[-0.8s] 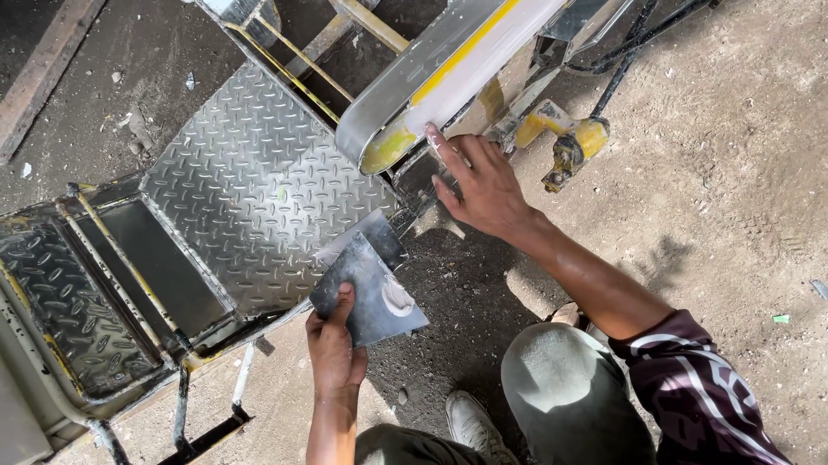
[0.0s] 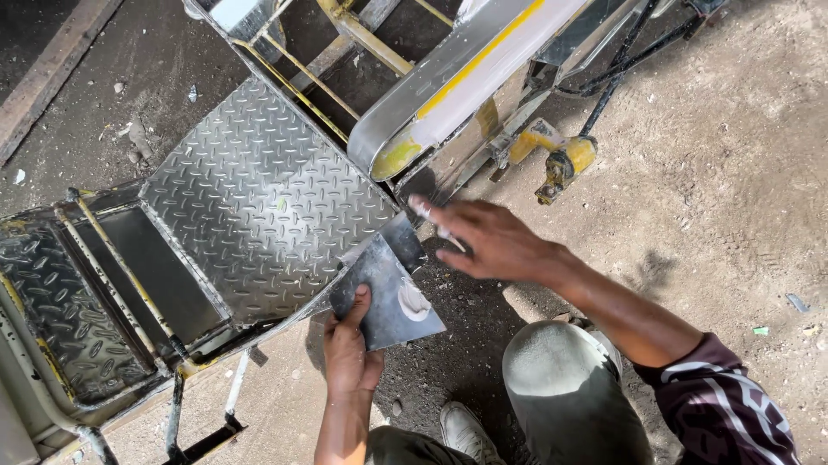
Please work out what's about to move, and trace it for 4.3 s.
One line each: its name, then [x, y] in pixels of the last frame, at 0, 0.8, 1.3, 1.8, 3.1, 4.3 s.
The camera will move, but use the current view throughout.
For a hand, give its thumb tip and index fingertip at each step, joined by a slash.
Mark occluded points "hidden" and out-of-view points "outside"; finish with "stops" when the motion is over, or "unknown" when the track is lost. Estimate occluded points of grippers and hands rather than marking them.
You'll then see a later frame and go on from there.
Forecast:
metal putty spreader with a dab of pink filler: [387, 298] [481, 318] [573, 217] [666, 148] outside outside
metal putty spreader with a pale smeared edge: [396, 244] [510, 239] [800, 158] outside hidden outside
left hand: [363, 293]/[362, 285] [453, 306]/[454, 301] [548, 210]/[545, 208] [668, 142]/[655, 169] outside outside
right hand: [441, 252]/[420, 196] [557, 237]/[526, 240] outside/[759, 110] outside unknown

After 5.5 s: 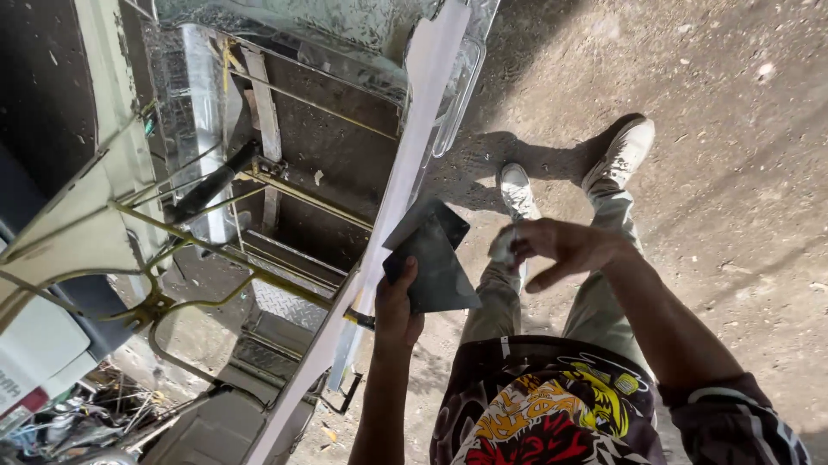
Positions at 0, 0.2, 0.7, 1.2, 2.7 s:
metal putty spreader with a dab of pink filler: [433, 271] [437, 303] [434, 322] [434, 319] [438, 326]
metal putty spreader with a pale smeared edge: [436, 227] [441, 255] [439, 275] stops
left hand: [411, 268]/[412, 257] [417, 291]/[421, 282] [418, 308]/[423, 302] [417, 306]/[423, 301] [419, 316]/[422, 306]
right hand: [516, 279]/[481, 236] [473, 148]/[476, 108] [483, 100]/[481, 50] [464, 134]/[463, 82] [451, 91]/[471, 38]

